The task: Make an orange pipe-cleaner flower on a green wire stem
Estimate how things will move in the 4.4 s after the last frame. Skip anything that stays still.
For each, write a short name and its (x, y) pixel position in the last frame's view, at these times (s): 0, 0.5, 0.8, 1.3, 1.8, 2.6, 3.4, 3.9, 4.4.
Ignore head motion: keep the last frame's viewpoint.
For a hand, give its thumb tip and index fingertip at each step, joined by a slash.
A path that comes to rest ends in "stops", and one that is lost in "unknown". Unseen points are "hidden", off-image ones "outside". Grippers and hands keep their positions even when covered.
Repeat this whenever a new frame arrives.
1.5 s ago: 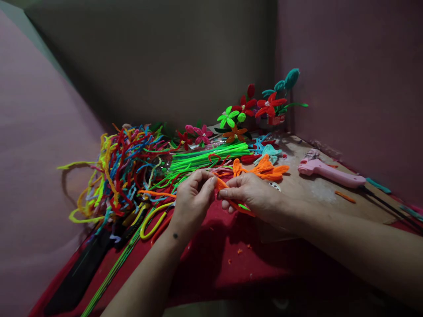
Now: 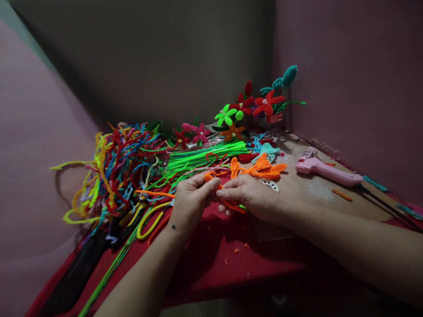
orange pipe cleaner shaped into a petal: (217, 183) (217, 185) (217, 180) (219, 190) (233, 180) (226, 173) stops
left hand: (220, 180)/(217, 190) (217, 174)/(213, 187) (216, 171)/(212, 183) (222, 178)/(218, 185) (233, 195)/(240, 191) (219, 184)/(222, 185) (222, 187)/(224, 190) (224, 188)/(225, 178) (226, 184)/(220, 186)
right hand: (216, 194)/(221, 208) (219, 196)/(220, 204) (218, 190)/(217, 198) (217, 190)/(217, 197) (228, 173)/(232, 173) (227, 182)/(235, 187) (229, 181)/(236, 193) (229, 182)/(229, 191) unknown

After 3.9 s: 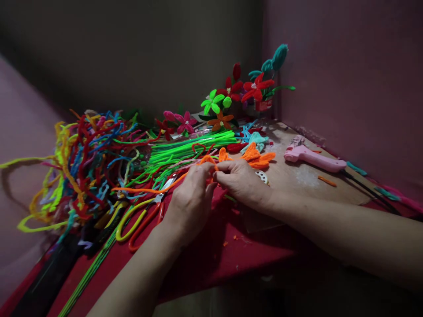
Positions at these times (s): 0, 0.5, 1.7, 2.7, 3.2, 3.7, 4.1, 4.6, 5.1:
orange pipe cleaner shaped into a petal: (210, 162) (210, 165) (215, 162) (213, 167) (215, 166) (206, 164) (201, 166) (204, 169) (204, 170)
left hand: (210, 182)/(211, 171) (212, 177)/(206, 179) (218, 190)/(215, 170) (221, 182)/(220, 171) (219, 182)/(222, 181) (208, 175)/(207, 176) (209, 176)/(205, 178) (214, 181)/(208, 181) (214, 183)/(210, 181)

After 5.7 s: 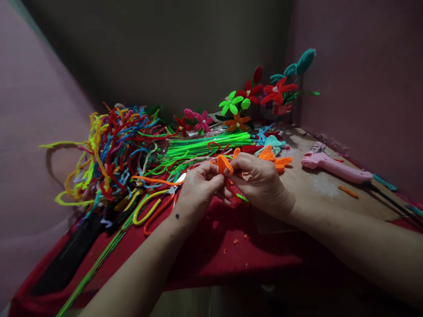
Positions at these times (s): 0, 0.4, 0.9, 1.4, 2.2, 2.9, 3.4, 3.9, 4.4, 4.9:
orange pipe cleaner shaped into a petal: (223, 165) (223, 165) (220, 165) (220, 167) (223, 165) (223, 165) (229, 170) (231, 173) (232, 172) (231, 176)
left hand: (227, 179)/(226, 177) (227, 179)/(226, 176) (224, 177)/(224, 174) (226, 180)/(227, 174) (224, 176)/(228, 180) (230, 175)/(232, 175) (231, 181)/(232, 183) (231, 184)/(228, 193) (234, 181)/(230, 186) (235, 186)/(226, 192)
right hand: (229, 174)/(228, 179) (229, 173)/(228, 179) (230, 171)/(230, 178) (231, 173)/(231, 184) (225, 173)/(228, 173) (227, 170)/(231, 174) (228, 171)/(228, 172) (228, 167)/(235, 173) stops

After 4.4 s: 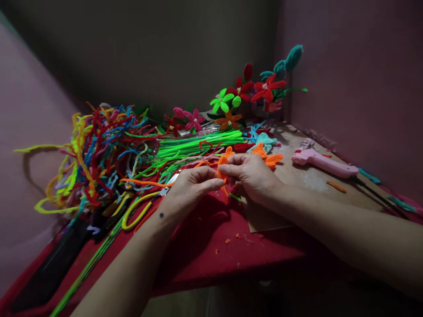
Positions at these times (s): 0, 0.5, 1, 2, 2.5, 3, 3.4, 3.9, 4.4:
orange pipe cleaner shaped into a petal: (222, 172) (221, 176) (216, 172) (216, 168) (211, 161) (210, 168) (209, 168) (208, 174) (213, 175)
left hand: (224, 181)/(220, 187) (225, 186)/(217, 192) (219, 183)/(213, 191) (223, 177)/(215, 188) (214, 172)/(216, 177) (214, 168)/(215, 166) (214, 168)/(212, 178) (223, 177)/(216, 187) (211, 167)/(210, 175)
right hand: (217, 168)/(225, 173) (218, 165)/(226, 174) (214, 177)/(217, 175) (214, 166)/(218, 179) (213, 167)/(214, 173) (214, 179)/(218, 183) (214, 181)/(218, 185) (214, 189)/(213, 192) (212, 186)/(216, 190)

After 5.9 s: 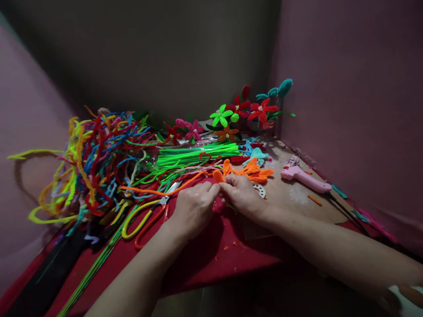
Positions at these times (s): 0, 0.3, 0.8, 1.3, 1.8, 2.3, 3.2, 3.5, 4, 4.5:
orange pipe cleaner shaped into a petal: (219, 179) (220, 176) (215, 183) (215, 181) (216, 183) (224, 173) (231, 171) (231, 171) (223, 178) (223, 180)
left hand: (209, 194)/(214, 196) (214, 186)/(217, 188) (212, 177)/(212, 182) (219, 181)/(218, 187) (220, 180)/(215, 190) (219, 187)/(214, 194) (240, 192)/(231, 196) (230, 186)/(223, 185) (219, 180)/(215, 186) (217, 186)/(215, 190)
right hand: (218, 185)/(223, 192) (216, 182)/(222, 188) (213, 192)/(219, 199) (212, 191)/(219, 198) (216, 193)/(220, 200) (220, 179)/(228, 187) (225, 170)/(228, 177) (227, 168)/(230, 176) (220, 179)/(223, 184) (220, 184)/(224, 187)

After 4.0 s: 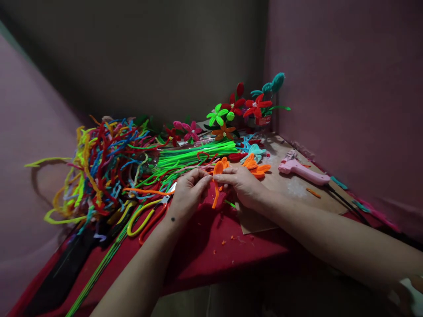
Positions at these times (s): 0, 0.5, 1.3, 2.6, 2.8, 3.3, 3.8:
orange pipe cleaner shaped into a petal: (217, 174) (219, 176) (217, 178) (218, 183) (216, 180) (220, 181) (219, 173)
left hand: (214, 176)/(211, 182) (213, 182)/(212, 186) (220, 184)/(214, 186) (225, 190)/(216, 198) (223, 187)/(214, 196) (223, 189)/(216, 195) (213, 181)/(213, 184)

